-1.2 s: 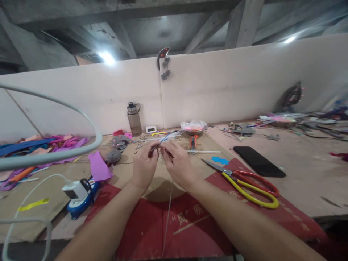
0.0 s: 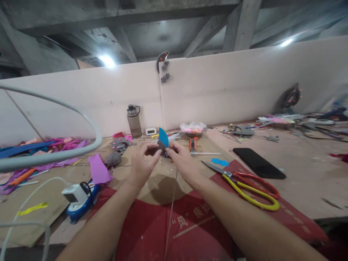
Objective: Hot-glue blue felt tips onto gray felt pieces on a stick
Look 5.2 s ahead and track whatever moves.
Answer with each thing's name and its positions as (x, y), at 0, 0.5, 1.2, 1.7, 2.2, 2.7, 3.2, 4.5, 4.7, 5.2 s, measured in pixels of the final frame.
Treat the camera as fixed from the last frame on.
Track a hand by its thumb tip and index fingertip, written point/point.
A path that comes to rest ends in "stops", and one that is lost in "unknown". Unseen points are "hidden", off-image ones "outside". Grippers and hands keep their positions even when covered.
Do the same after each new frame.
blue and gray felt piece: (163, 141) (152, 144) (141, 140) (137, 139) (136, 141) (137, 142) (138, 141) (152, 144) (153, 144) (155, 146)
long thin stick: (172, 205) (172, 208) (154, 184) (152, 184) (150, 196) (152, 198) (153, 198) (170, 202) (172, 202) (173, 202)
blue hot glue gun: hidden hidden (175, 155) (173, 140) (168, 140) (166, 143) (166, 143) hidden hidden hidden
left hand: (160, 151)/(159, 145) (155, 146)/(155, 147) (144, 140)/(145, 141) (140, 139)/(141, 141) (139, 141)/(138, 142) (141, 141)/(140, 144) (142, 141)/(140, 144) (156, 146)/(155, 147) (156, 146)/(156, 147) (157, 147)/(158, 147)
right hand: (167, 149)/(167, 153) (164, 151)/(160, 152) (174, 158)/(180, 161) (172, 151)/(173, 142) (165, 149)/(164, 146) (164, 151)/(163, 145) (164, 151)/(163, 148) (163, 146)/(166, 150) (165, 145)/(166, 148) (165, 145)/(164, 148)

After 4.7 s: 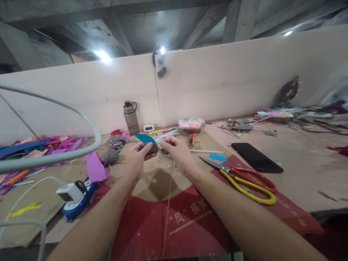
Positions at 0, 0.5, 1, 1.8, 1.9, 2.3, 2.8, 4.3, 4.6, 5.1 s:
blue and gray felt piece: (149, 141) (150, 143) (152, 143) (161, 141) (161, 141) (158, 141) (130, 133) (141, 137) stops
long thin stick: (169, 199) (170, 199) (169, 200) (169, 200) (169, 200) (168, 201) (160, 209) (149, 198) stops
blue hot glue gun: hidden hidden hidden hidden hidden hidden (174, 153) (164, 137) (162, 140) (161, 142)
left hand: (152, 143)/(152, 144) (152, 144)/(154, 144) (155, 144)/(153, 147) (159, 148)/(161, 145) (158, 147)/(158, 144) (155, 146)/(154, 145) (127, 136)/(124, 139) (137, 138)/(136, 140) stops
right hand: (161, 142)/(162, 145) (161, 142)/(160, 145) (159, 145)/(160, 148) (159, 144)/(159, 146) (159, 144)/(159, 147) (158, 147)/(158, 148) (148, 164)/(146, 170) (163, 148)/(161, 140) (161, 150)/(159, 141) (160, 151)/(158, 140)

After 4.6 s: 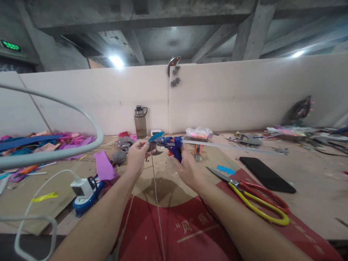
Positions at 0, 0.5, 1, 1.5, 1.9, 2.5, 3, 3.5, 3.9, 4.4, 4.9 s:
blue hot glue gun: (173, 145) (173, 147) (173, 147) (173, 146) (175, 145) (177, 144) (178, 142) (184, 141) (178, 143) (179, 143) (173, 157)
right hand: (173, 155)/(171, 146) (171, 156)/(170, 145) (172, 156)/(170, 145) (173, 155)/(171, 143) (174, 155)/(172, 143) (175, 153)/(174, 141) (176, 152)/(176, 140) (179, 149)/(179, 143) (174, 152)/(174, 141) (175, 151)/(176, 140) (170, 155)/(173, 155)

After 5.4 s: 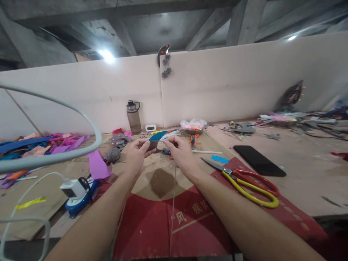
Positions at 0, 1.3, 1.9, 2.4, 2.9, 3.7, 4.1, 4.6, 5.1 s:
blue and gray felt piece: (155, 140) (158, 145) (161, 143) (160, 147) (160, 148) (152, 140) (129, 134) (133, 132) (135, 132)
long thin stick: (174, 197) (174, 197) (176, 198) (175, 199) (176, 200) (178, 200) (185, 200) (166, 197) (151, 194)
blue hot glue gun: (168, 152) (168, 152) (168, 152) (168, 152) (168, 152) (168, 152) (168, 152) (175, 152) (175, 136)
left hand: (150, 141)/(149, 143) (155, 144)/(157, 144) (163, 149)/(162, 144) (162, 149)/(163, 147) (163, 149)/(163, 151) (152, 142)/(150, 143) (129, 135)/(126, 137) (132, 133)/(130, 136) (135, 134)/(132, 136)
right hand: (166, 141)/(165, 144) (162, 144)/(163, 146) (161, 143)/(166, 146) (163, 143)/(165, 146) (163, 145)/(164, 148) (164, 146)/(163, 147) (167, 144)/(166, 150) (175, 158)/(181, 159) (174, 147)/(174, 144)

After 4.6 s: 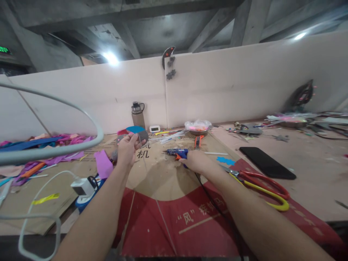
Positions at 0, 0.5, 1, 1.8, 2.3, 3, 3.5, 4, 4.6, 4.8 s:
blue and gray felt piece: (139, 133) (141, 133) (146, 136) (148, 136) (148, 137) (147, 136) (147, 136) (151, 137) (161, 142) (162, 142)
long thin stick: (173, 197) (157, 194) (159, 194) (160, 195) (160, 195) (160, 195) (159, 195) (161, 195) (181, 199) (181, 199)
blue hot glue gun: (180, 153) (181, 137) (173, 139) (171, 140) (172, 140) (174, 139) (179, 136) (176, 152) stops
left hand: (138, 134)/(136, 137) (141, 134)/(138, 136) (146, 138)/(143, 139) (148, 139)/(146, 140) (147, 138)/(145, 139) (147, 138)/(144, 139) (146, 138)/(143, 139) (151, 141)/(149, 141) (160, 144)/(157, 145) (160, 144)/(156, 145)
right hand: (180, 158)/(186, 160) (180, 148)/(179, 145) (171, 148)/(167, 144) (169, 150)/(167, 142) (171, 149)/(168, 140) (173, 148)/(170, 138) (176, 144)/(174, 137) (175, 149)/(178, 151) (171, 143)/(171, 146) (172, 143)/(172, 145)

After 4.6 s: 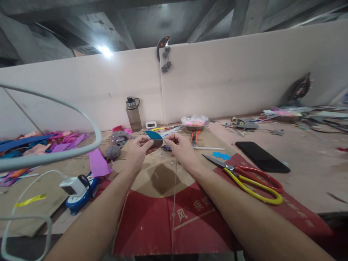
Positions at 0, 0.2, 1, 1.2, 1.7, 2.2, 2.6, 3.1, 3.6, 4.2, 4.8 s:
blue and gray felt piece: (155, 138) (156, 139) (158, 141) (159, 141) (158, 141) (158, 141) (159, 141) (160, 141) (161, 140) (163, 138) (164, 139)
left hand: (154, 141)/(151, 141) (154, 141)/(150, 142) (155, 142)/(151, 142) (156, 142)/(152, 142) (153, 140)/(154, 140) (154, 141)/(155, 140) (155, 140)/(157, 139) (161, 144)/(157, 143) (162, 143)/(159, 142) (166, 145)/(164, 142) (161, 142)/(161, 142)

